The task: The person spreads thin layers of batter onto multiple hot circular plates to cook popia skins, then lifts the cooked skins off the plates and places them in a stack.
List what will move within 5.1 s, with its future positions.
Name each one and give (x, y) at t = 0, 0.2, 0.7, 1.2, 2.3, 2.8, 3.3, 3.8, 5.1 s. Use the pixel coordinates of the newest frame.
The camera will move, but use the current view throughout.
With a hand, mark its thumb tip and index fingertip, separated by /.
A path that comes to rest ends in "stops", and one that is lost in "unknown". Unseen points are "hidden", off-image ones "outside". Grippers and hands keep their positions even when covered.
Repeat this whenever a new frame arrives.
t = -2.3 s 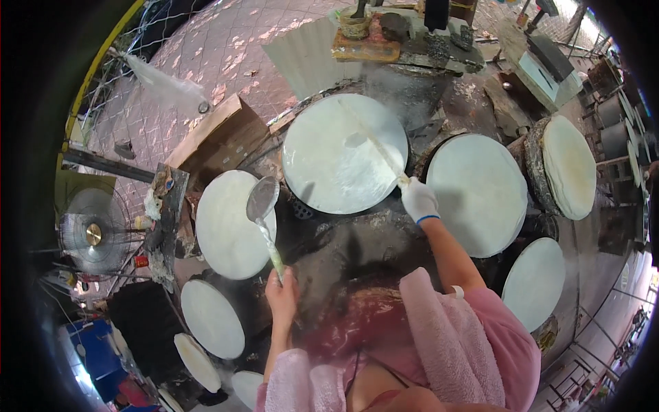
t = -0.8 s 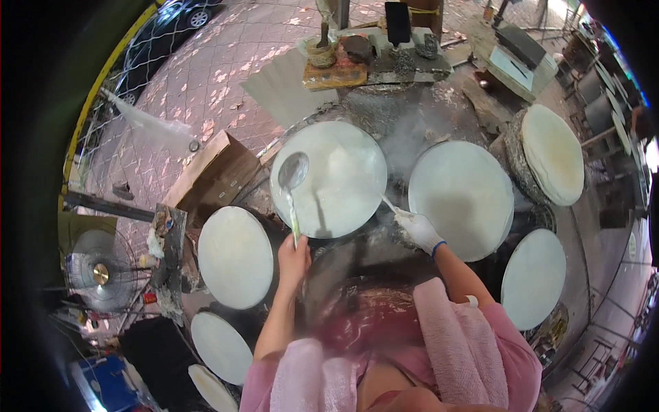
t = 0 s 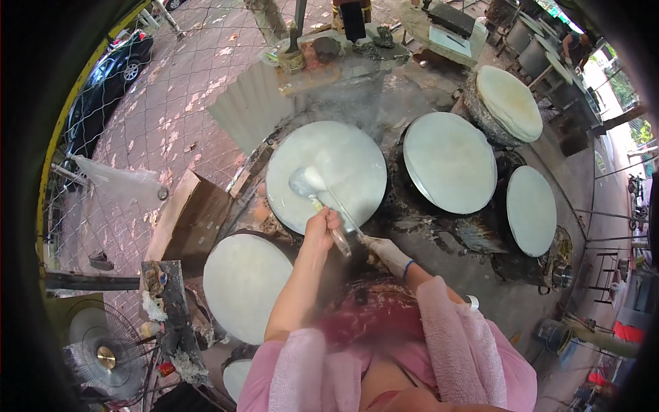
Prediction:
metal ladle: (318, 206) (312, 199) (340, 194) (366, 193) (383, 279) (411, 362) outside outside outside
long flat wooden spatula: (348, 218) (383, 193) (491, 148) (483, 118) (493, 96) (472, 85) (396, 358) (420, 381) (439, 384)
round cooked popia skin: (450, 163) (450, 163) (450, 163) (452, 163) (518, 101) stops
left hand: (326, 205)/(332, 210) (303, 209)/(311, 213) (325, 208)/(342, 208) (357, 209)/(375, 206) (384, 298)/(397, 287) (421, 369)/(432, 365) outside outside outside
right hand: (369, 239)/(364, 239) (390, 223)/(384, 221) (484, 196)/(502, 184) (488, 166)/(491, 157) (512, 95)/(508, 92) (500, 109)/(496, 101) (449, 328)/(433, 327) (459, 359)/(443, 360) (472, 359)/(461, 354)

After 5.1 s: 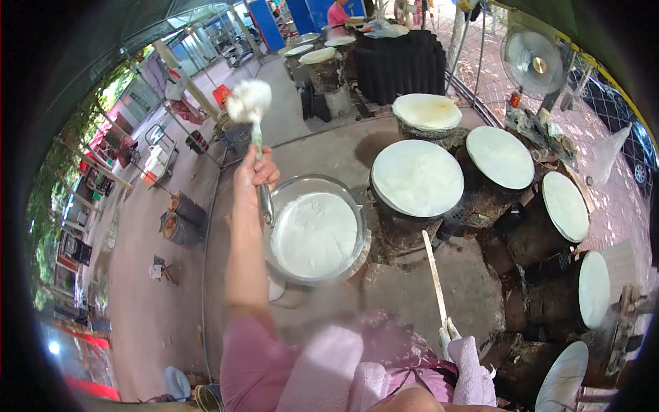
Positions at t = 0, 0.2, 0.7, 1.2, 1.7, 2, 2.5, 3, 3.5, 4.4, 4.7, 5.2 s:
metal ladle: (256, 139) (300, 163) (522, 286) (575, 387) (575, 380) (600, 341) (588, 330) (582, 318) (579, 314) (581, 313) (582, 334) (551, 345)
long flat wooden spatula: (437, 283) (445, 279) (510, 351) outside (541, 404) (545, 399) (552, 389) (552, 393) (554, 400) (557, 380) (553, 400) (542, 399)
left hand: (255, 144)/(270, 149) (305, 167)/(314, 175) (513, 280)/(508, 293) (573, 386)/(565, 389) (567, 375)/(571, 373) (589, 344)/(589, 344) (581, 326)/(579, 323) (575, 318)/(572, 315) (569, 318)/(566, 315) (573, 316)/(571, 312) (575, 328)/(576, 322) (549, 330)/(551, 327)
right hand: (444, 331)/(450, 323) (451, 328)/(461, 319) (479, 382)/(485, 381) outside (527, 396)/(522, 401) (537, 393)/(530, 397) (538, 390)/(534, 389) (535, 403)/(532, 403) outside (539, 408)/(536, 404) outside (533, 406)/(529, 402)

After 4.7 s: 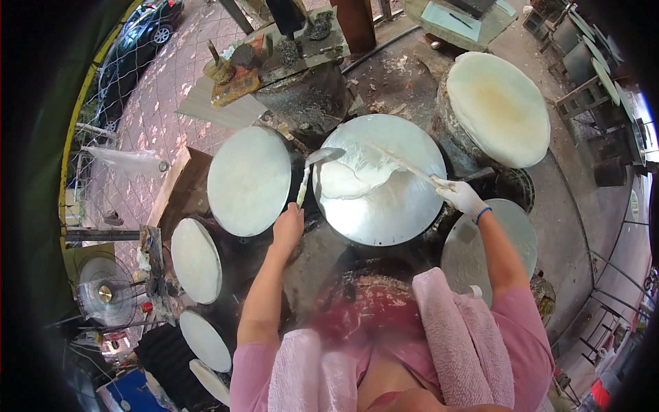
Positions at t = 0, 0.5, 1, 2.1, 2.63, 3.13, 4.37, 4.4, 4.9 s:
metal ladle: (305, 182) (337, 250) (244, 232) (265, 265) (264, 269) (290, 248) (344, 202) (336, 206) (244, 278)
long flat wooden spatula: (412, 169) (413, 228) (352, 216) (418, 200) (431, 158) (421, 212) (419, 230) (430, 232) (397, 225)
left hand: (302, 212)/(295, 213) (320, 277)/(316, 272) (251, 257)/(253, 258) (279, 291)/(283, 294) (281, 296)/(283, 298) (301, 276)/(303, 280) (336, 210)/(342, 219) (328, 216)/(335, 225) (242, 288)/(252, 291)
right hand: (438, 195)/(434, 185) (424, 260)/(419, 251) (347, 228)/(353, 234) (422, 232)/(425, 238) (437, 180)/(456, 169) (417, 256)/(418, 247) (417, 259)/(413, 250) (419, 258)/(417, 248) (413, 263)/(417, 250)

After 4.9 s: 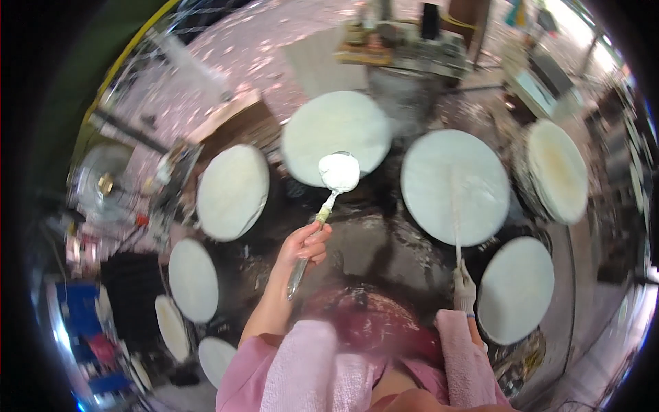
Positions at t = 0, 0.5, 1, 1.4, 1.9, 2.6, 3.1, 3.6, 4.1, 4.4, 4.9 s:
metal ladle: (325, 210) (192, 250) (172, 260) (170, 244) (193, 205) (207, 189) (210, 179) (233, 178) (202, 215) (187, 227) (198, 251)
long flat wooden spatula: (457, 232) (295, 173) (245, 143) (223, 118) (475, 53) (534, 164) (498, 140) (264, 168) (261, 167) (251, 175) (249, 178)
round cooked popia skin: (233, 192) (233, 192) (229, 196) (195, 183) (453, 154) (563, 167) (554, 169) stops
left hand: (316, 221)/(329, 227) (194, 261)/(203, 259) (170, 273)/(179, 270) (167, 258)/(175, 255) (185, 217)/(195, 213) (190, 199)/(205, 192) (206, 185)/(219, 185) (237, 199)/(230, 195) (207, 230)/(208, 232) (200, 242)/(202, 241) (208, 265)/(211, 268)
right hand: (461, 270)/(465, 261) (303, 206)/(312, 190) (261, 171)/(266, 160) (229, 159)/(234, 148) (525, 129)/(527, 111) (554, 185)/(552, 177) (512, 190)/(520, 174) (287, 199)/(295, 186) (269, 198)/(279, 196) (270, 199)/(277, 196) (272, 188)/(276, 188)

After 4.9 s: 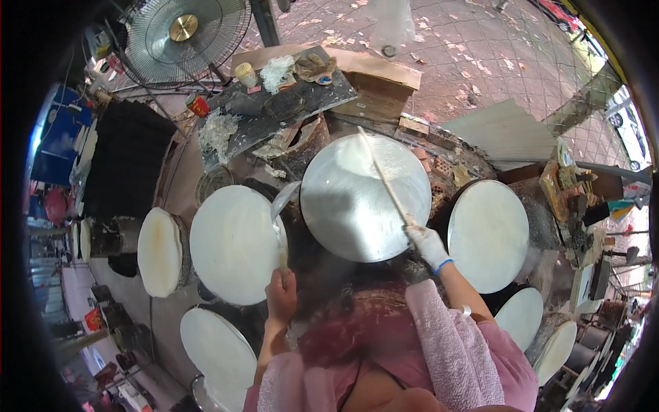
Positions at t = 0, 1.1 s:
metal ladle: (281, 239) (279, 280)
long flat wooden spatula: (388, 187) (379, 169)
left hand: (292, 271)/(290, 274) (296, 301)/(294, 303)
right hand: (410, 228)/(408, 226) (418, 192)/(413, 189)

